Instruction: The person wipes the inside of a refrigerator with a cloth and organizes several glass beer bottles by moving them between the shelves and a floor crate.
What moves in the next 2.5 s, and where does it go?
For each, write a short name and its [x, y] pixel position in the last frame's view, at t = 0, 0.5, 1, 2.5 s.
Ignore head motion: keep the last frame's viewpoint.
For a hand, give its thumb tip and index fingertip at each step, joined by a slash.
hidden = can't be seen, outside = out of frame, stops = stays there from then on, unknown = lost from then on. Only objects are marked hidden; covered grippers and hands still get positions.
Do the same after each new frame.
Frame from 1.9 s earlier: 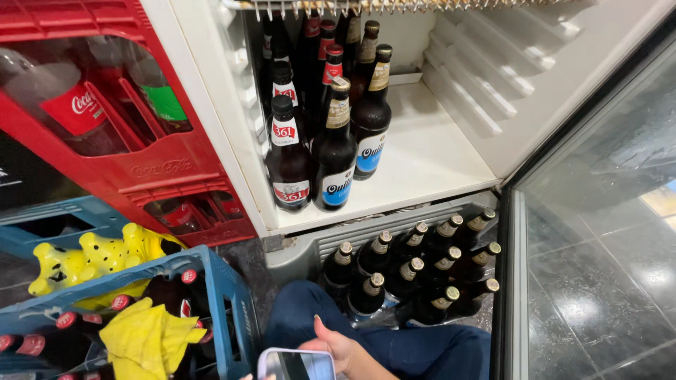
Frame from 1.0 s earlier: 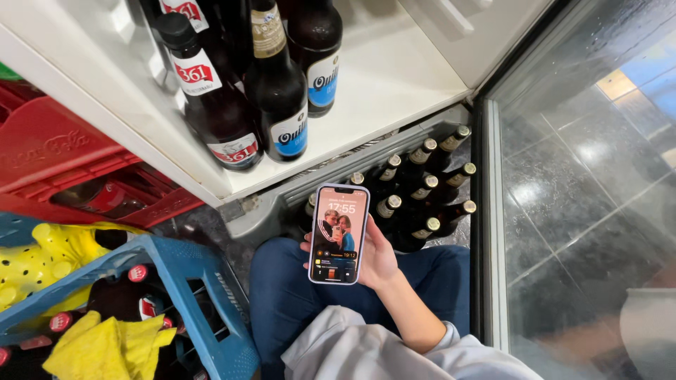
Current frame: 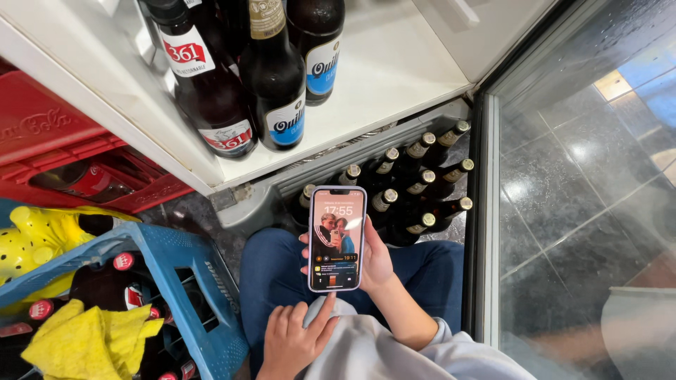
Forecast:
smartphone in lilac case: [337, 239] [329, 246] [310, 272] [316, 260]
left hand: [339, 324]/[334, 303] [340, 321]/[331, 295] [318, 296]/[279, 253] outside
right hand: [370, 226]/[318, 223] [361, 232]/[307, 234] [335, 253]/[296, 267] [343, 239]/[292, 251]

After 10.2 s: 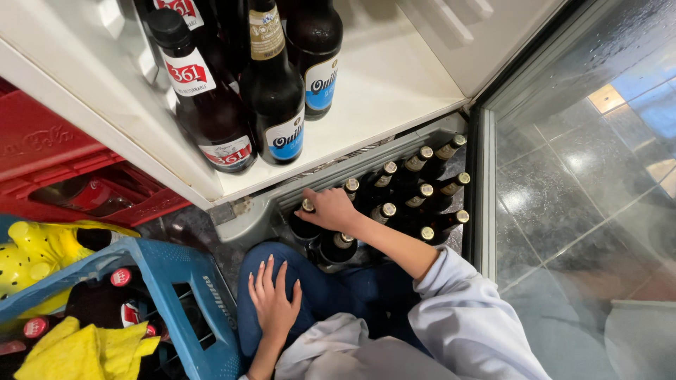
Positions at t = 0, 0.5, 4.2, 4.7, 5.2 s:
brown Quilmes beer bottle: [305, 221] [305, 213] outside outside outside
right hand: [293, 217]/[310, 202] [304, 196]/[322, 190] [375, 1]/outside [419, 33]/[423, 27] [423, 165]/[420, 144]

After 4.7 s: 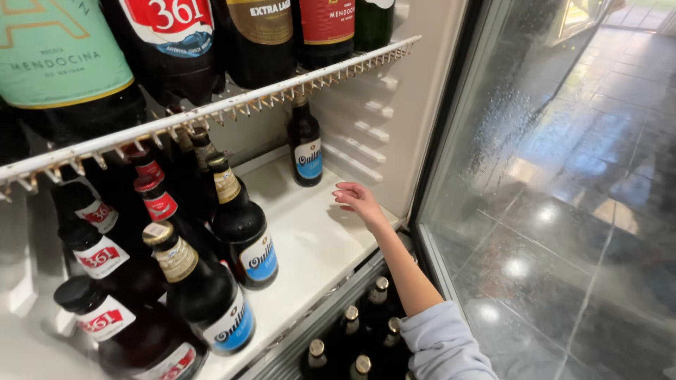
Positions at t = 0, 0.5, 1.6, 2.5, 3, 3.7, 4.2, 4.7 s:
brown Quilmes beer bottle: hidden hidden [428, 359] [431, 362] [437, 360] [440, 355] [447, 340] [411, 289]
right hand: [335, 200]/[339, 191] [366, 341]/[357, 317] [431, 362]/[449, 334] [431, 345]/[438, 344] [442, 344]/[450, 345] [448, 317]/[458, 322] [465, 268]/[480, 275] [397, 274]/[444, 186]

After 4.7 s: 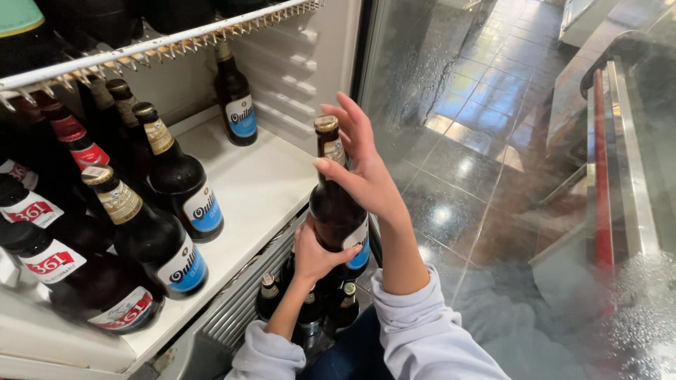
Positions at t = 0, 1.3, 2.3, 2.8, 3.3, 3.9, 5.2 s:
brown Quilmes beer bottle: [339, 206] [292, 141] [279, 118] [265, 99] [259, 92] [249, 85] [242, 92]
left hand: [358, 260]/[328, 217] [296, 176]/[271, 143] [292, 173]/[261, 143] [286, 149]/[236, 119] [280, 140]/[232, 114] [272, 130]/[223, 110] [264, 147]/[239, 136]
right hand: [317, 169]/[342, 105] [279, 174]/[307, 134] [271, 165]/[294, 125] [256, 142]/[280, 105] [249, 135]/[274, 99] [243, 125]/[267, 90] [251, 142]/[259, 120]

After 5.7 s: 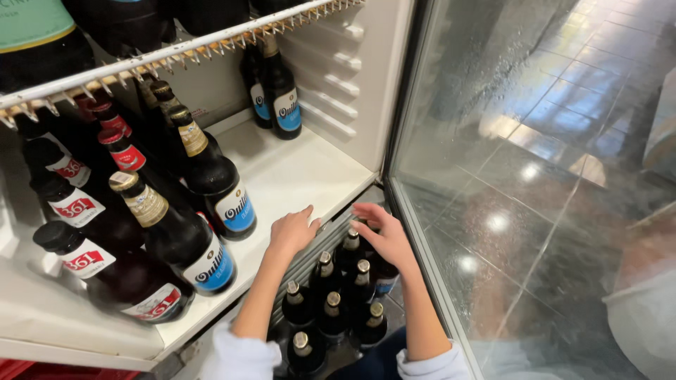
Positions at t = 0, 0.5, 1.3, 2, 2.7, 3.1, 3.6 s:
brown Quilmes beer bottle: [384, 269] [384, 269] [387, 260] [386, 270] [390, 255] [388, 229] [369, 180]
left hand: [319, 228]/[311, 217] [313, 363]/[288, 338] [326, 366]/[291, 338] stops
right hand: [350, 230]/[353, 212] [409, 295]/[405, 284] [376, 251]/[386, 249] [377, 258]/[386, 255] [383, 245]/[395, 243] [383, 219]/[396, 219] [359, 157]/[372, 154]

